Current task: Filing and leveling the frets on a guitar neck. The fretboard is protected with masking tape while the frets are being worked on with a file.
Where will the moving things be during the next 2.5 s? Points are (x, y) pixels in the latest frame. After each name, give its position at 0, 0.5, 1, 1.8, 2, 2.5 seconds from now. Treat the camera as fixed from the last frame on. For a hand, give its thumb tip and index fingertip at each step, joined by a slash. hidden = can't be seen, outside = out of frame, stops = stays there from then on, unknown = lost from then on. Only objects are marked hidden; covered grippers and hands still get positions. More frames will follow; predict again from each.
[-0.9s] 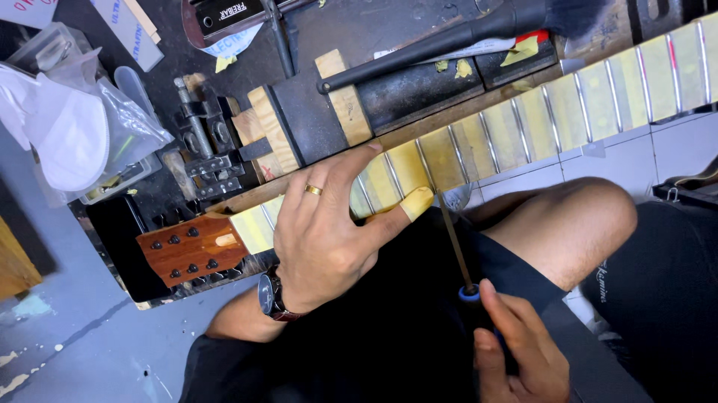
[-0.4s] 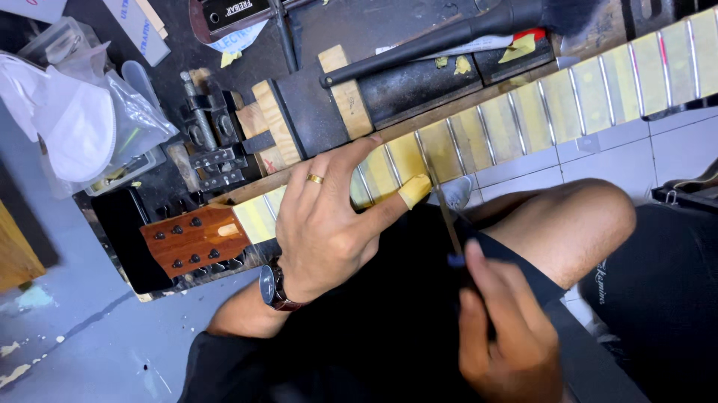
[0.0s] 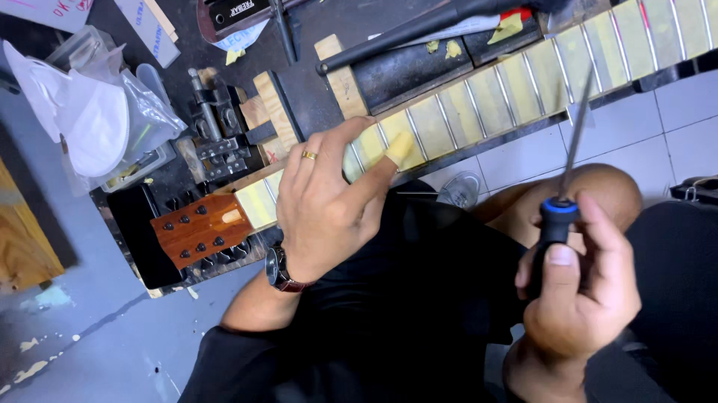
fret file with black and blue handle: (562, 196) (570, 221) (531, 214) (474, 244) (443, 243) (425, 238)
left hand: (384, 164)/(390, 165) (412, 186)/(398, 156) (349, 200)/(336, 187) (354, 191)/(343, 181) (350, 186)/(353, 190) (366, 185)/(344, 135)
right hand: (558, 240)/(581, 196) (560, 261)/(587, 223) (528, 248)/(545, 214) (475, 295)/(499, 247) (454, 291)/(473, 246) (435, 292)/(447, 250)

